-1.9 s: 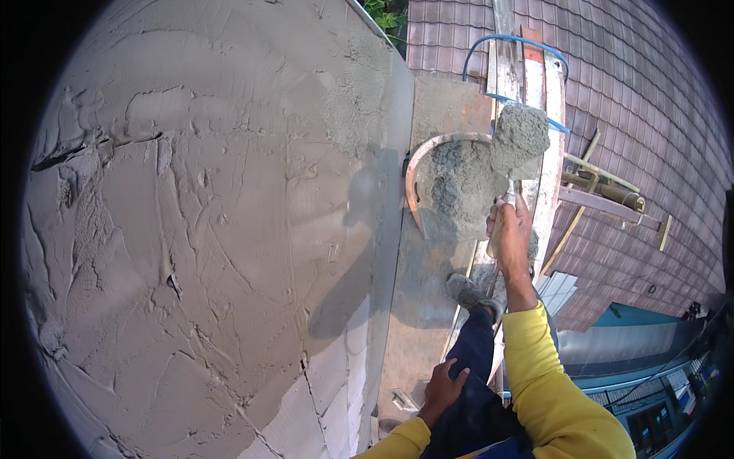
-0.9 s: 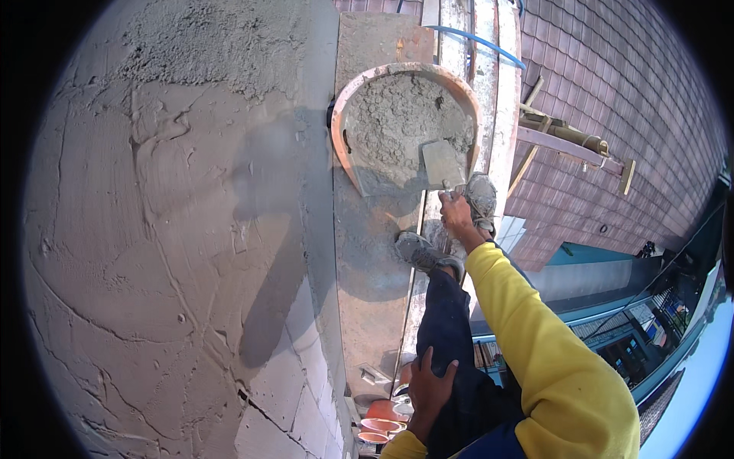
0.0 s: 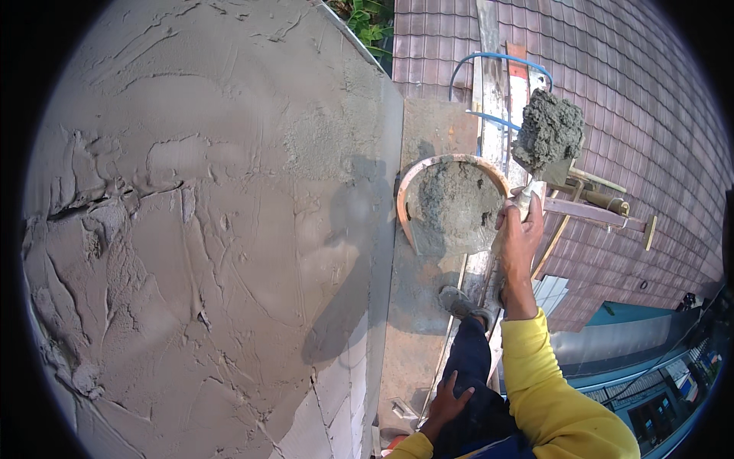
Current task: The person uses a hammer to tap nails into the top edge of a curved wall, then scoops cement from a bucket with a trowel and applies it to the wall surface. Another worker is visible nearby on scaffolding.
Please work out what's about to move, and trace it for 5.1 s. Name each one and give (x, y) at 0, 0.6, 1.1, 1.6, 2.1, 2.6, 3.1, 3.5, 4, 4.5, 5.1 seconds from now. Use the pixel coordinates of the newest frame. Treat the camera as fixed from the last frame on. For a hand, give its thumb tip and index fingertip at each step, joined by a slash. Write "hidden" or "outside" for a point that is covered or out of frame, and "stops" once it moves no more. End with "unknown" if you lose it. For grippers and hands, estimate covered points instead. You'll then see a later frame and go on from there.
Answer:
metal trowel with wooden handle: (542, 169) (369, 244) (470, 209) (504, 147) (333, 131) (483, 205) (473, 199) (654, 227) (365, 298) (455, 218) (542, 168)
left hand: (474, 390)/(453, 372) (483, 394)/(463, 373) (473, 383)/(456, 374) (477, 380)/(456, 368) (485, 381)/(462, 368) (482, 381)/(463, 373) (472, 380)/(455, 371) (441, 405)/(432, 394) (459, 407)/(447, 390) (466, 389)/(445, 379) (454, 401)/(440, 388)
right hand: (507, 200)/(509, 197) (368, 284)/(375, 262) (466, 225)/(473, 225) (486, 182)/(487, 179) (346, 173)/(355, 151) (479, 215)/(486, 218) (471, 222)/(471, 228) (587, 193)/(590, 189) (369, 349)/(378, 325) (458, 225)/(461, 232) (512, 214)/(514, 201)

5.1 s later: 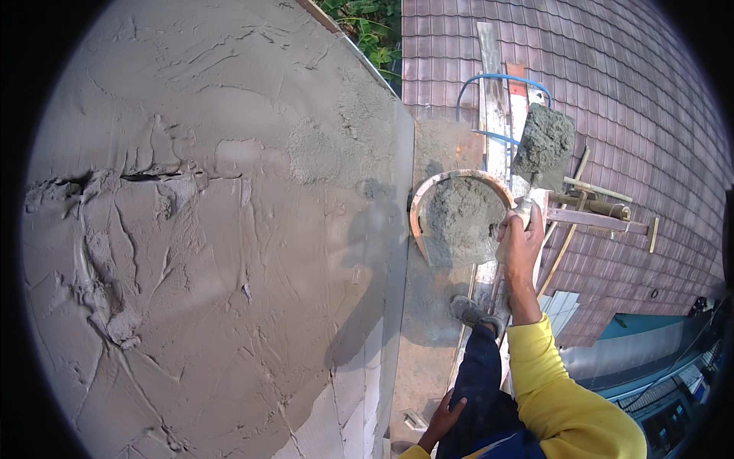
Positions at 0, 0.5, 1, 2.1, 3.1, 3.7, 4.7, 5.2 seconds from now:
metal trowel with wooden handle: (537, 172) (324, 215) (499, 234) (565, 104) (479, 221) (601, 194) (501, 267) (486, 244)
left hand: (466, 399)/(452, 389) (465, 405)/(451, 394) (488, 386)/(462, 377) (472, 400)/(457, 392) (481, 389)/(461, 379) (435, 411)/(425, 401) (477, 391)/(452, 378) (478, 390)/(455, 378)
right hand: (512, 213)/(515, 203) (349, 260)/(361, 232) (489, 249)/(497, 250) (503, 98)/(533, 105) (478, 230)/(483, 237) (551, 216)/(557, 200) (496, 279)/(501, 283) (485, 256)/(493, 256)

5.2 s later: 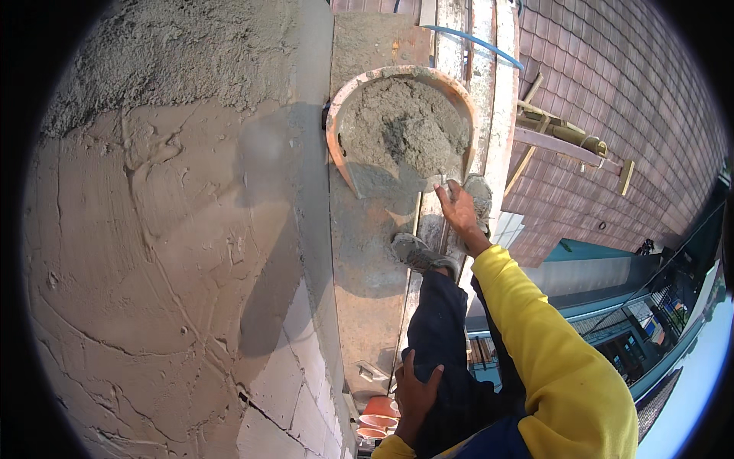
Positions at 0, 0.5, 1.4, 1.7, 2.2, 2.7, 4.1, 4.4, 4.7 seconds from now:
metal trowel with wooden handle: (437, 168) (613, 101) (427, 212) (405, 166) (435, 133) hidden (93, 204) (156, 341) (390, 186)
left hand: (443, 366)/(410, 350) (400, 374)/(386, 360) (453, 366)/(423, 345) (447, 364)/(415, 349) (442, 360)/(415, 343) (410, 388)/(393, 375) (392, 436)/(378, 421) (425, 410)/(408, 390) (455, 362)/(430, 350)
right hand: (436, 185)/(447, 183) (579, 166)/(563, 151) (429, 243)/(441, 237) (406, 172)/(412, 187) (432, 167)/(433, 178) unknown

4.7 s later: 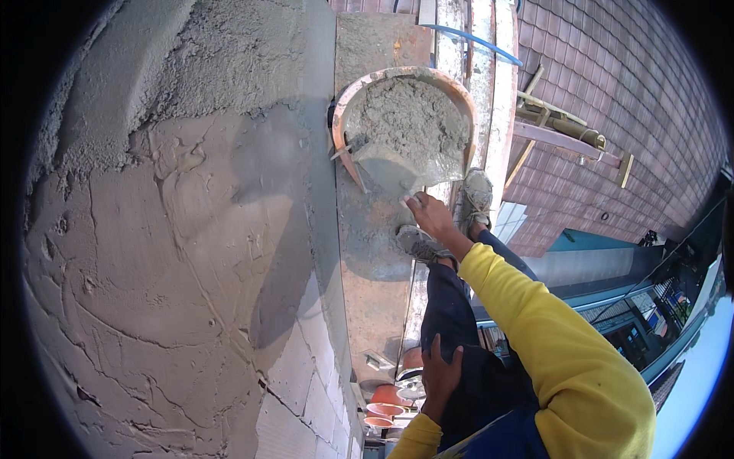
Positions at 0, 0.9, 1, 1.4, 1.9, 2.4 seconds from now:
metal trowel with wooden handle: (393, 184) (422, 157) (477, 120) hidden (341, 259) (395, 176)
left hand: (460, 348)/(437, 338) (435, 346)/(416, 331) (416, 353)/(401, 341) (385, 385)/(372, 374) (436, 377)/(415, 357) (441, 358)/(410, 344)
right hand: (405, 198)/(417, 195) (423, 184)/(426, 196) (461, 185)/(453, 192) unknown

